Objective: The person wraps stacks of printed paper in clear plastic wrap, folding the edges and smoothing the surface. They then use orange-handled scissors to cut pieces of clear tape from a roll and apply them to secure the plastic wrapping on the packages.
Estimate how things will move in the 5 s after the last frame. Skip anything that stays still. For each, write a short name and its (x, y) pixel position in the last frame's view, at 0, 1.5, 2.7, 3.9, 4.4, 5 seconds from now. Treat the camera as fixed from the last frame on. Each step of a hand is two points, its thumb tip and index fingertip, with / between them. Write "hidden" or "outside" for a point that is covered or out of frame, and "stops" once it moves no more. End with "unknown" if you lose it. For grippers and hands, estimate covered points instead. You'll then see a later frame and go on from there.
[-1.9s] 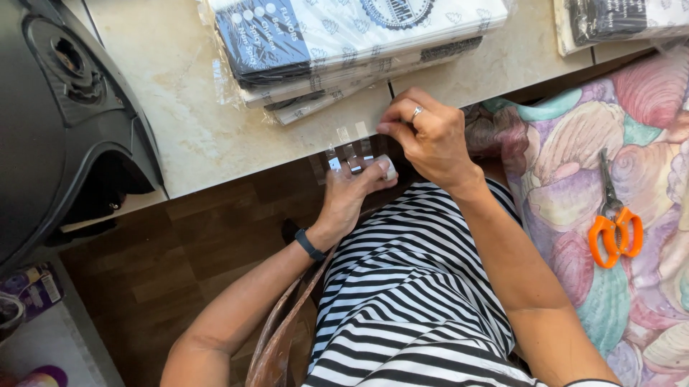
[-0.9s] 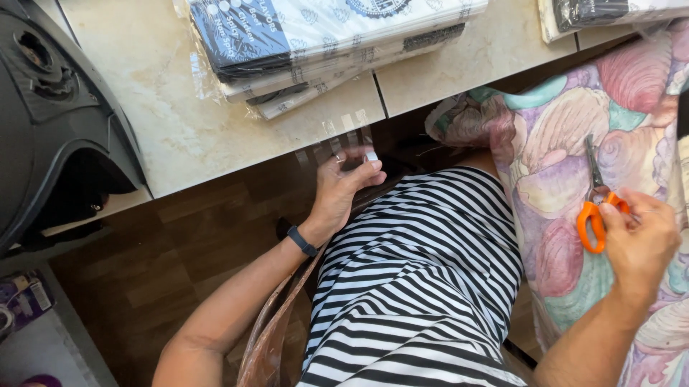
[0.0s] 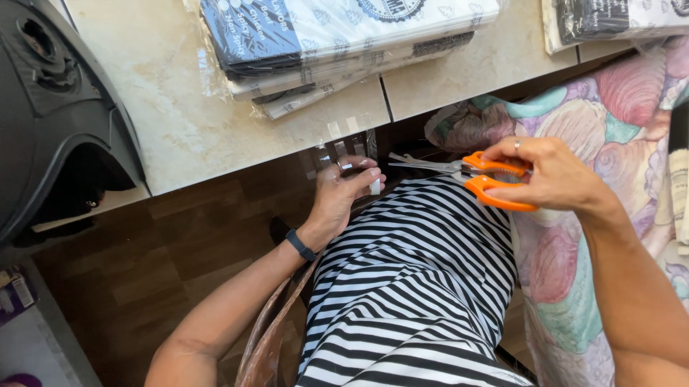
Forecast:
orange-handled scissors: (465, 172) (596, 207) (596, 207) (493, 180) (461, 165) (525, 173)
small roll of clear tape: (374, 184) (391, 190) (390, 163) (389, 183) (384, 185) (356, 195)
left hand: (377, 172)/(372, 163) (401, 198)/(394, 173) (387, 156)/(390, 146) (390, 170)/(386, 166) (386, 171)/(384, 168) (359, 181)/(358, 179)
right hand: (485, 194)/(483, 165) (394, 172)/(394, 169) (542, 133)/(544, 135) (510, 212)/(511, 177) (481, 180)/(483, 159) (547, 200)/(545, 161)

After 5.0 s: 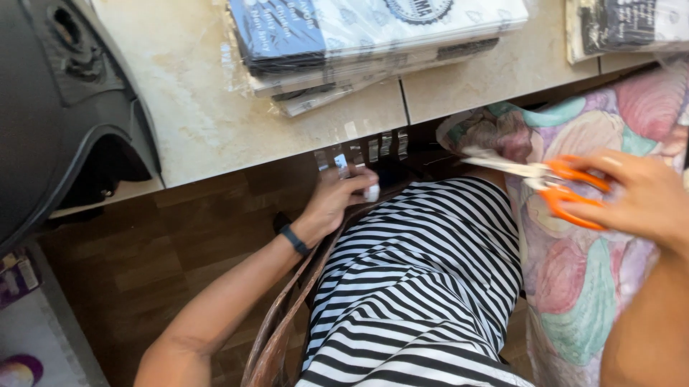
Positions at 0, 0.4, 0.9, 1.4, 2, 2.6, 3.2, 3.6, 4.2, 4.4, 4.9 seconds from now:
orange-handled scissors: (541, 178) (589, 230) (588, 235) (588, 235) (588, 235) (599, 231) (400, 200) (363, 185) (343, 188) (311, 197) (236, 153)
small roll of clear tape: (370, 191) (304, 201) (305, 203) (306, 177) (304, 168) (313, 182) (308, 198) (304, 200) (311, 211) (306, 219) (285, 179)
left hand: (374, 177)/(373, 175) (313, 210)/(302, 184) (311, 213)/(304, 185) (303, 160)/(304, 169) (305, 173)/(301, 156) (312, 175)/(309, 165) (304, 181)/(304, 177) (302, 183)/(304, 181) (319, 216)/(311, 193) (319, 225)/(309, 197) (290, 186)/(287, 177)
right hand: (562, 207)/(563, 167) (566, 176)/(583, 160) (296, 181)/(298, 182) (276, 130)/(297, 120) (606, 201)/(632, 189) (593, 251)/(621, 232) (420, 228)/(431, 197) (393, 200)/(396, 183) (346, 204)/(350, 170) (322, 202)/(329, 181) (294, 143)/(284, 128)

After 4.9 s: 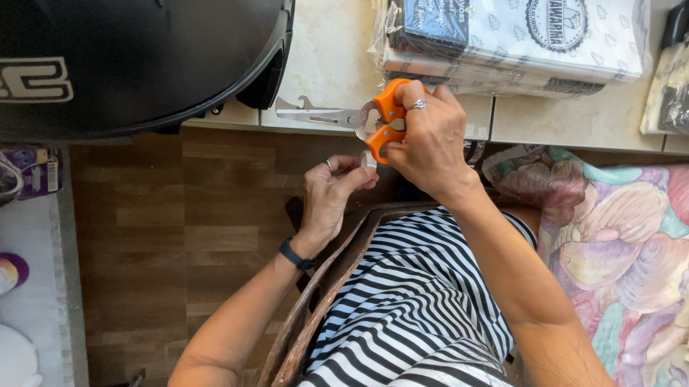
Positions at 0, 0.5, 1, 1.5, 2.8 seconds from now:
orange-handled scissors: (357, 119) (448, 120) (460, 198) (444, 190) outside
small roll of clear tape: (368, 161) (372, 165) (369, 183) (366, 190) hidden
left hand: (374, 169)/(368, 161) (372, 171)/(368, 150) (370, 171)/(371, 163) (369, 176)/(371, 176) (370, 48)/(374, 37)
right hand: (393, 130)/(399, 112) (423, 150)/(454, 127) (457, 225)/(485, 207) (439, 215)/(475, 196) (638, 102)/(654, 125)

